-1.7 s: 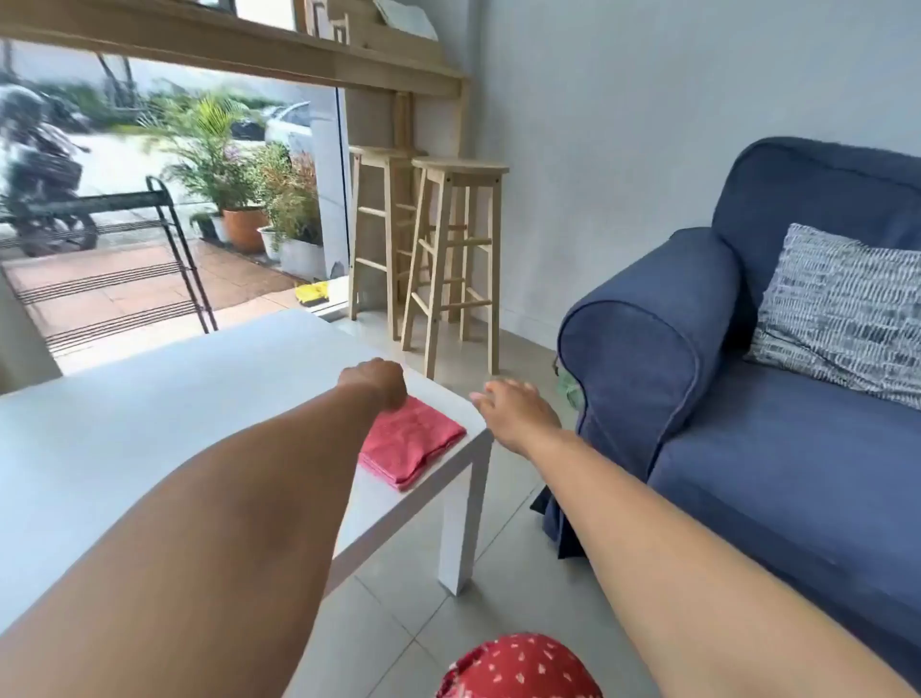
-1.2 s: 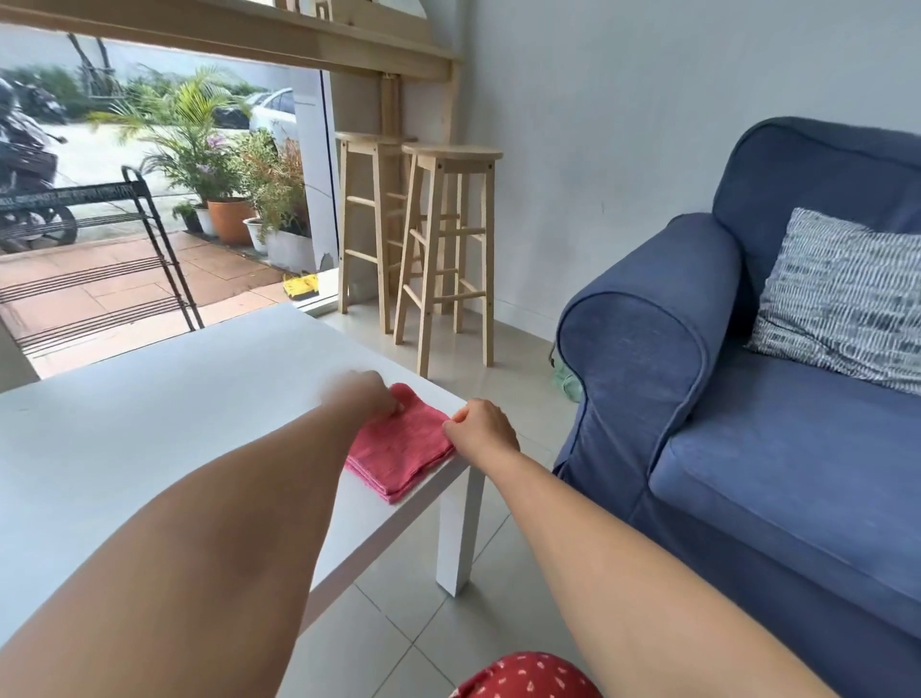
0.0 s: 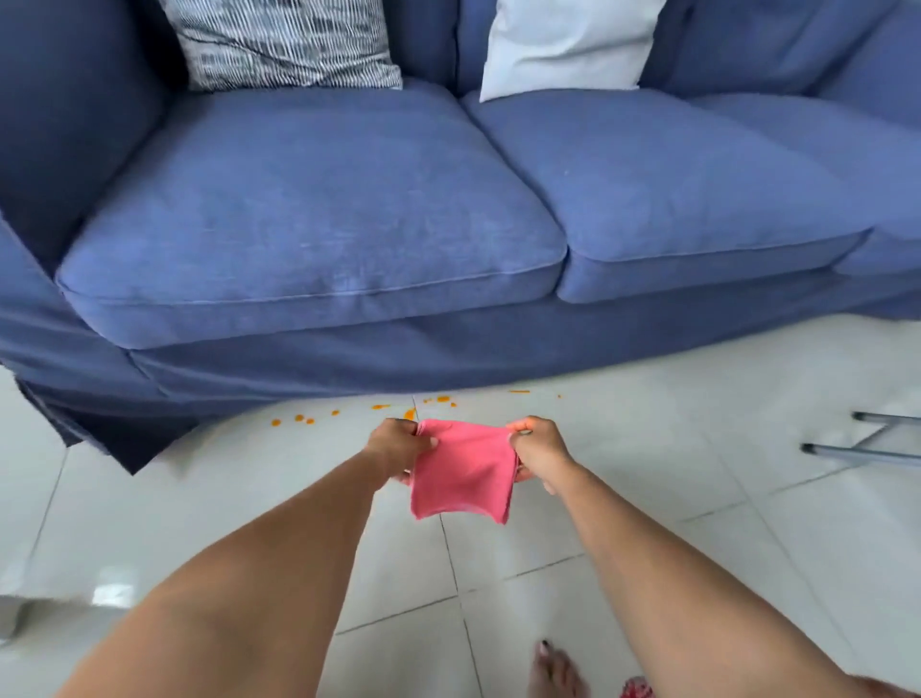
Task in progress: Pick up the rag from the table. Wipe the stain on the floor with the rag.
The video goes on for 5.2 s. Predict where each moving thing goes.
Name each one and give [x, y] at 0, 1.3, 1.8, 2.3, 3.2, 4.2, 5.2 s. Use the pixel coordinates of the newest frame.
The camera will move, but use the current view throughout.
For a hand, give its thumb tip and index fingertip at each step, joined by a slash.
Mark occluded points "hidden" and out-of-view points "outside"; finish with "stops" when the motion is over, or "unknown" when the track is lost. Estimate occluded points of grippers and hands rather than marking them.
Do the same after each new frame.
pink rag: [463, 469] [590, 452] [507, 407] [539, 401] [517, 435] [413, 412] [452, 416]
left hand: [432, 446]/[433, 448] [458, 451]/[441, 423] [453, 450]/[442, 422] [451, 451]/[442, 422] [423, 456]/[417, 424] [365, 460]/[351, 431] [359, 464]/[351, 431]
right hand: [517, 441]/[503, 434] [568, 449]/[588, 432] [485, 410]/[496, 388] [515, 395]/[534, 380] [498, 441]/[502, 415] [389, 419]/[399, 393] [428, 425]/[439, 398]

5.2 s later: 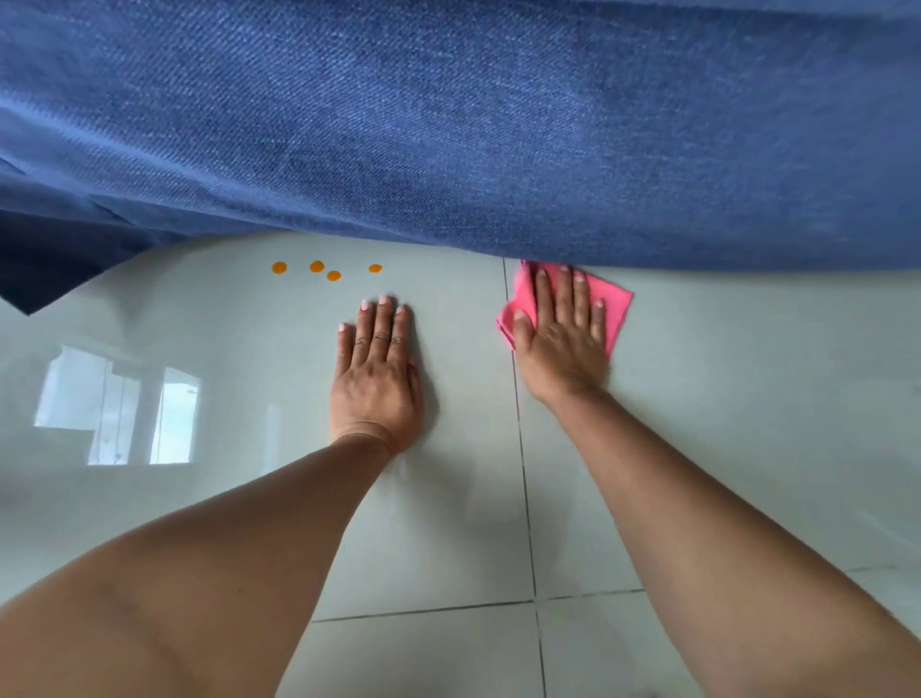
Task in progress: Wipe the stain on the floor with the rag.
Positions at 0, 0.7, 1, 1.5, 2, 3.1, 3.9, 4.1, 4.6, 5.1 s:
pink rag: [564, 309] [497, 306] [424, 417] [312, 253] [418, 255] [426, 323] [358, 269] [233, 315] [460, 281] [528, 312]
left hand: [404, 361]/[396, 305] [312, 338]/[272, 299] [302, 340]/[272, 297] [244, 336]/[214, 293] [236, 344]/[209, 297] [161, 372]/[120, 337] [154, 384]/[122, 337] [150, 379]/[123, 336] [232, 374]/[235, 319] [272, 369]/[256, 317]
right hand: [523, 316]/[547, 275] [450, 319]/[479, 275] [403, 453]/[397, 396] [271, 260]/[280, 222] [370, 253]/[400, 229] [386, 353]/[399, 299] [312, 292]/[331, 244] [188, 348]/[192, 293] [407, 281]/[436, 243] [483, 333]/[499, 285]

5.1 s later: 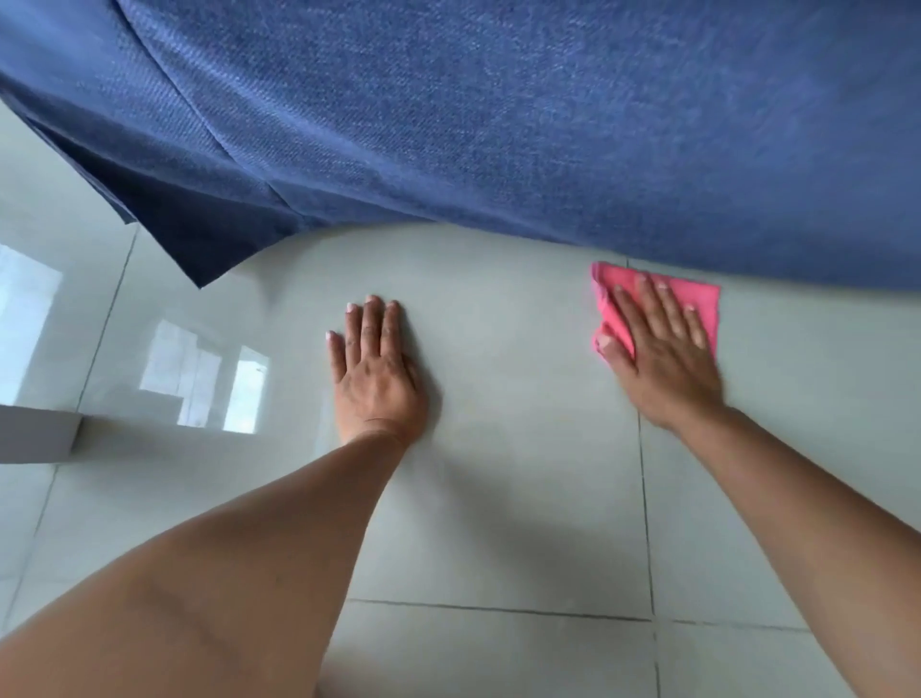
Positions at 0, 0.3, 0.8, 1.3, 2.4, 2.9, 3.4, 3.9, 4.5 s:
pink rag: [656, 317] [514, 334] [708, 315] [804, 342] [752, 383] [585, 370] [529, 289] [559, 285] [472, 345]
left hand: [395, 355]/[383, 303] [396, 353]/[386, 304] [573, 337]/[580, 284] [602, 340]/[591, 291] [599, 342]/[594, 290] [519, 316]/[516, 265] [370, 340]/[351, 301] [268, 362]/[240, 327] [255, 364]/[231, 327]
right hand: [607, 336]/[622, 287] [474, 361]/[481, 306] [658, 303]/[689, 265] [745, 326]/[783, 296] [717, 405]/[714, 349] [549, 407]/[542, 349] [479, 311]/[496, 260] [509, 301]/[531, 253] [449, 385]/[434, 332]

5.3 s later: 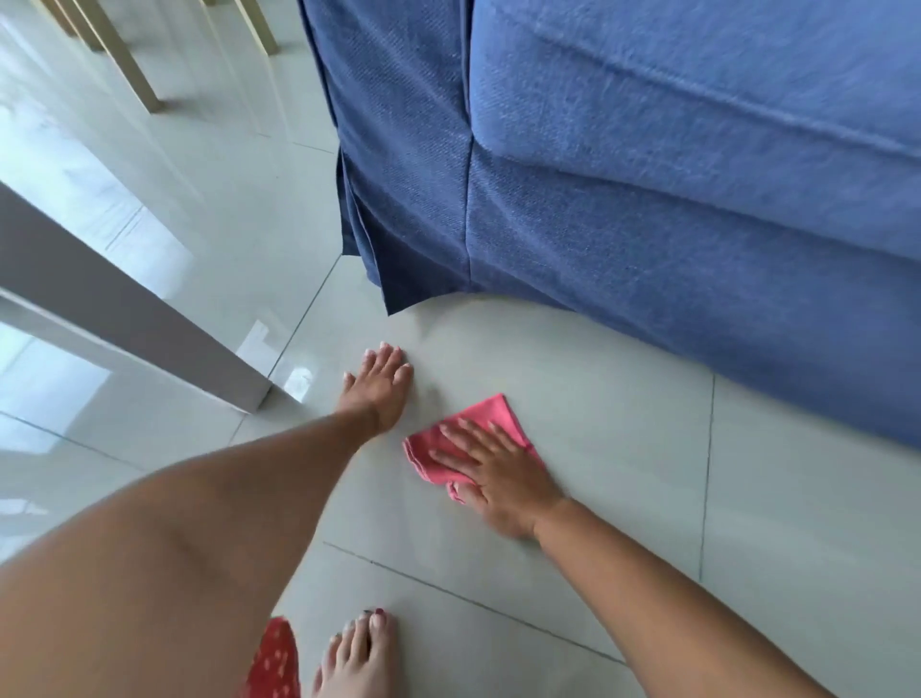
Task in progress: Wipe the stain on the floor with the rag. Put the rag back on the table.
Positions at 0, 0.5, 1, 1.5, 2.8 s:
pink rag: [469, 448] [502, 434] hidden hidden outside
left hand: [401, 368]/[396, 349] [482, 314]/[486, 367] unknown
right hand: [453, 480]/[432, 445] [569, 355]/[497, 365] unknown

